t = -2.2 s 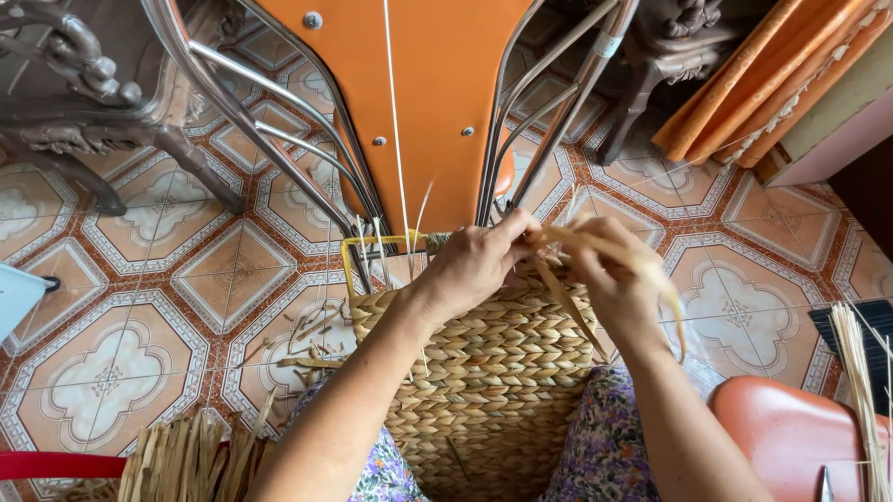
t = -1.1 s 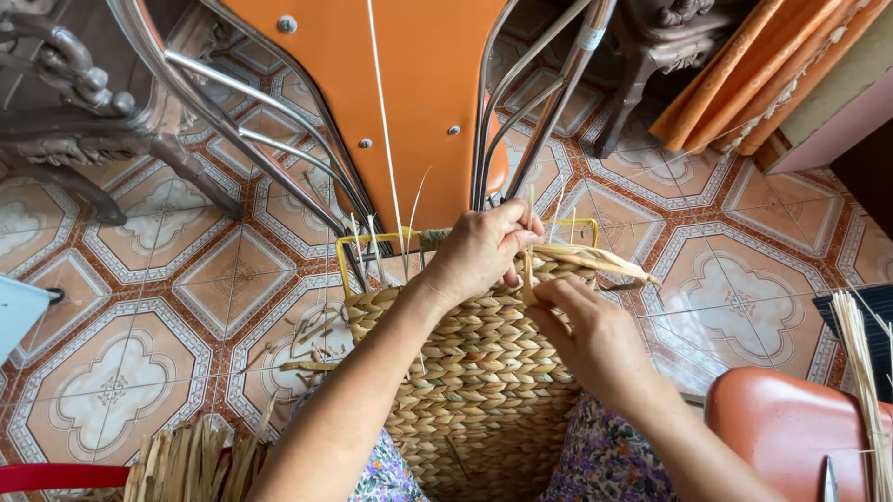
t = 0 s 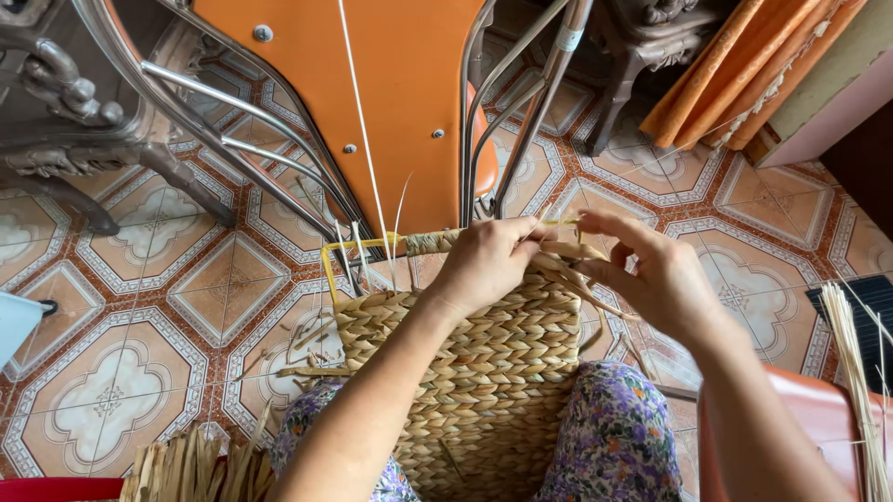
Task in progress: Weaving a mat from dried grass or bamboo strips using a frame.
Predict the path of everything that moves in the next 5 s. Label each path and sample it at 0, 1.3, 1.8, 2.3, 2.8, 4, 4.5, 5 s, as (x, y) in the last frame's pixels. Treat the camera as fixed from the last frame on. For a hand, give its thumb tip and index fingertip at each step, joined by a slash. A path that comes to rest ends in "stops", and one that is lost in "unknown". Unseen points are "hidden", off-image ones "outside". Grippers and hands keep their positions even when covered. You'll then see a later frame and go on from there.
long dried grass strip: (572, 251) (685, 169) (644, 224) (573, 247) (587, 254) (556, 156) (601, 235) (627, 220)
left hand: (537, 237)/(544, 242) (542, 236)/(530, 233) (555, 228)/(550, 230) (543, 237)/(549, 233) (554, 227)/(552, 221) (565, 246)/(552, 244) (546, 235)/(542, 223) (541, 233)/(546, 222)
right hand: (591, 256)/(581, 226) (579, 248)/(578, 232) (568, 262)/(570, 251) (593, 253)/(606, 245) (608, 290)/(614, 273) (584, 226)/(568, 225) (644, 209)/(629, 213) (709, 178)/(702, 173)

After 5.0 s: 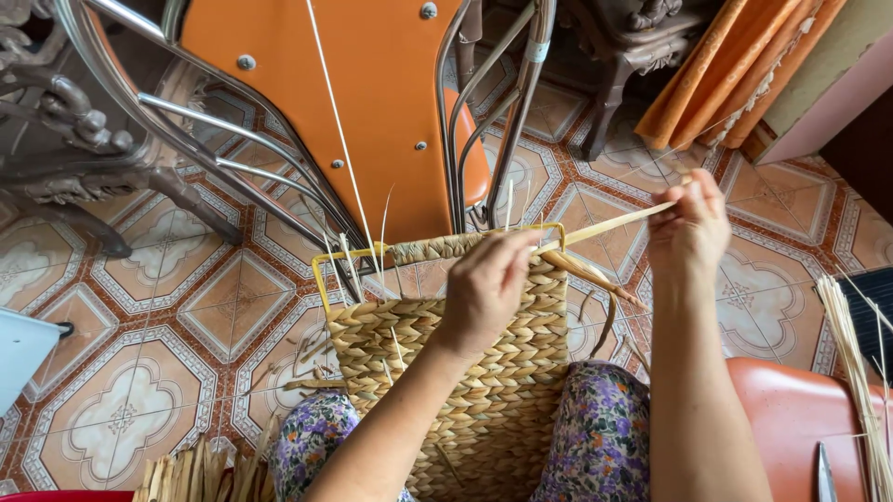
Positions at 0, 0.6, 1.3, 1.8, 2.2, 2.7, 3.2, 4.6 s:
woven grass basket on yellow wire frame: (458, 365) (457, 358) (454, 364) (459, 368) (457, 381) (466, 386) (462, 384) (456, 380)
long dried grass strip: (611, 223) (456, 260) (580, 374) (630, 357) (618, 359) (619, 366) (631, 363) (646, 369)
left hand: (523, 238)/(528, 228) (555, 220)/(561, 228) (555, 282)/(567, 254) (545, 265)/(548, 246) (543, 263)/(545, 240) (544, 270)/(545, 254) (555, 265)/(561, 255) (582, 284)/(569, 285)
right hand: (693, 180)/(686, 175) (586, 253)/(594, 245) (566, 246)/(564, 236) (580, 245)/(555, 237) (573, 260)/(555, 253) (577, 267)/(556, 258) (579, 265)/(554, 263) (581, 274)/(579, 263)

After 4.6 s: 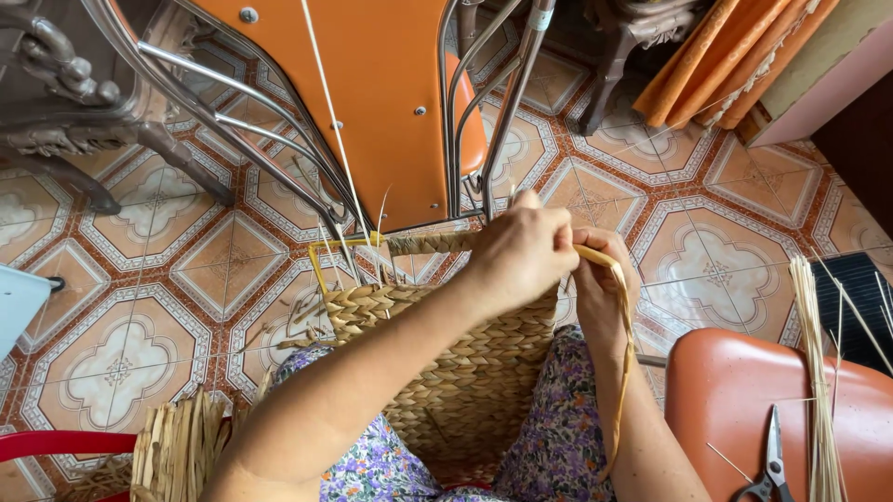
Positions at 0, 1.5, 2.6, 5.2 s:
long dried grass strip: (628, 342) (592, 306) (462, 245) hidden
left hand: (571, 258)/(559, 259) (544, 286)/(551, 265) (482, 226)/(509, 225) (200, 424)/(195, 423)
right hand: (571, 249)/(569, 238) (540, 249)/(541, 242) (528, 250)/(529, 241) unknown

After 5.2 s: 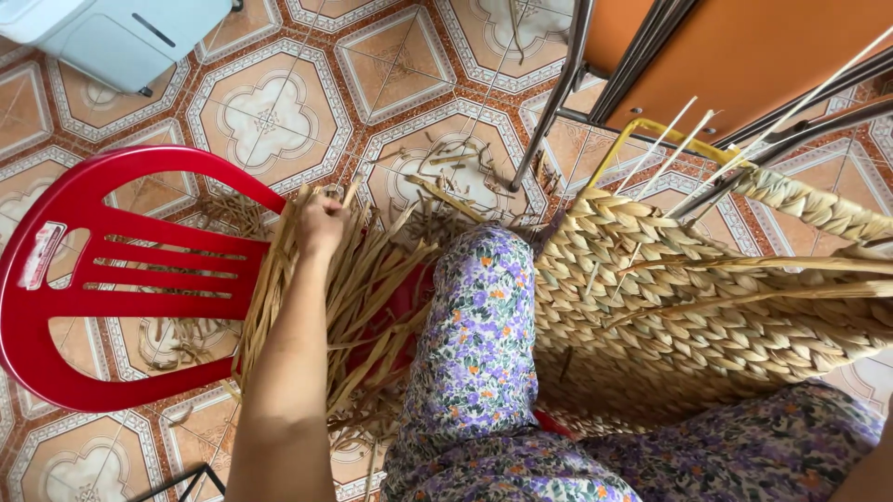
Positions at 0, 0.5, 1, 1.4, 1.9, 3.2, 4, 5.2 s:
woven grass basket on yellow wire frame: hidden (729, 338) (729, 344) (741, 342) (724, 343) (719, 340) (720, 344) (760, 357)
long dried grass strip: hidden (837, 303) hidden hidden hidden outside (745, 216) (779, 259)
dried grass strip with thick end: (342, 206) (414, 170) (708, 282) (721, 278) (712, 260) (747, 310) (680, 288) (863, 321)
left hand: (339, 210)/(335, 206) (462, 82)/(474, 78) outside outside outside outside (887, 320)/outside (847, 297)/(848, 276)

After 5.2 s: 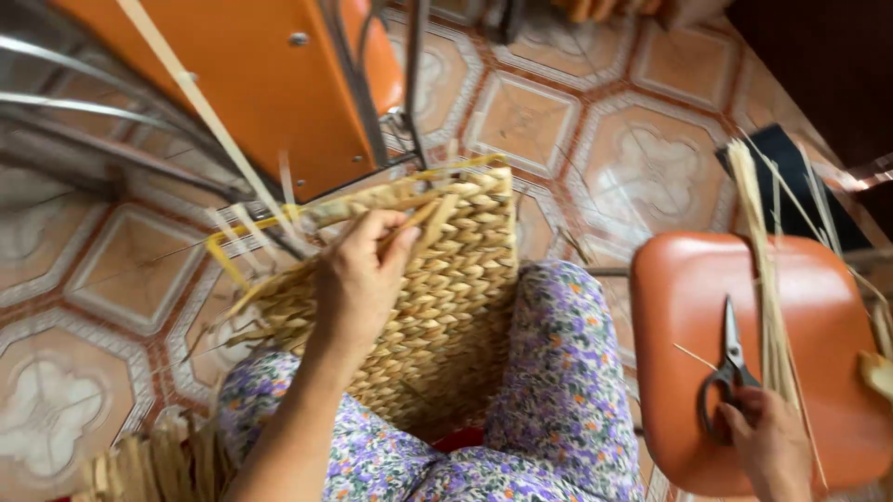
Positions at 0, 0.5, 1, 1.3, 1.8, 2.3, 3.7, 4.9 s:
woven grass basket on yellow wire frame: (405, 307) (378, 327) (366, 343) (369, 341) (366, 336) (391, 329) (371, 327) (379, 299)
black-handled scissors: (731, 370) (719, 317) (488, 246) (485, 249) (757, 310) hidden hidden hidden
long dried grass strip: (342, 248) (323, 259) hidden hidden hidden hidden (298, 214) (343, 277)
dried grass strip with thick end: (426, 230) (416, 239) (382, 240) (395, 258) (307, 339) (329, 303) (387, 274) hidden
left hand: (401, 229)/(390, 216) (391, 237)/(376, 225) (395, 233)/(376, 234) (385, 223)/(371, 227) (395, 249)/(377, 248) (424, 214)/(412, 206) (379, 193)/(373, 178) (416, 198)/(400, 183)
right hand: (725, 403)/(746, 387) (702, 362)/(741, 310) (515, 291)/(499, 226) (511, 292)/(498, 229) (732, 324)/(750, 320) (633, 284)/(630, 253) (427, 208)/(399, 177) (418, 173)/(399, 174)

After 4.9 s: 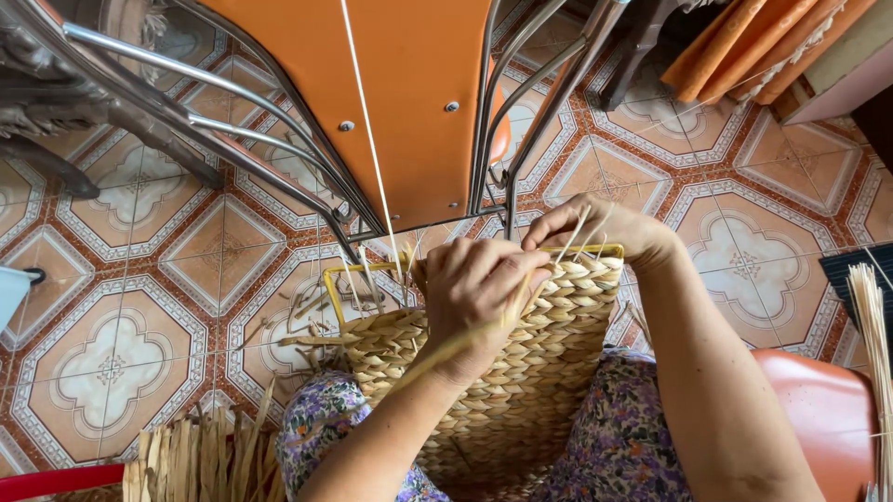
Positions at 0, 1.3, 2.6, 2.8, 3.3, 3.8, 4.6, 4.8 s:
long dried grass strip: (460, 342) (488, 224) (516, 241) (516, 244) (516, 256) (581, 245) (580, 374) (557, 383)
left hand: (549, 278)/(542, 264) (531, 255)/(519, 250) (520, 262)/(513, 254) (520, 270)/(519, 258) (494, 258)/(478, 254) (516, 253)/(522, 242) (527, 293)/(540, 258) (523, 270)/(525, 264)
right hand: (541, 244)/(521, 239) (553, 219)/(542, 214) (527, 248)/(513, 233) (527, 251)/(516, 245) (646, 171)/(631, 166) (586, 252)/(576, 244) (681, 310)/(671, 297) (596, 271)/(589, 269)

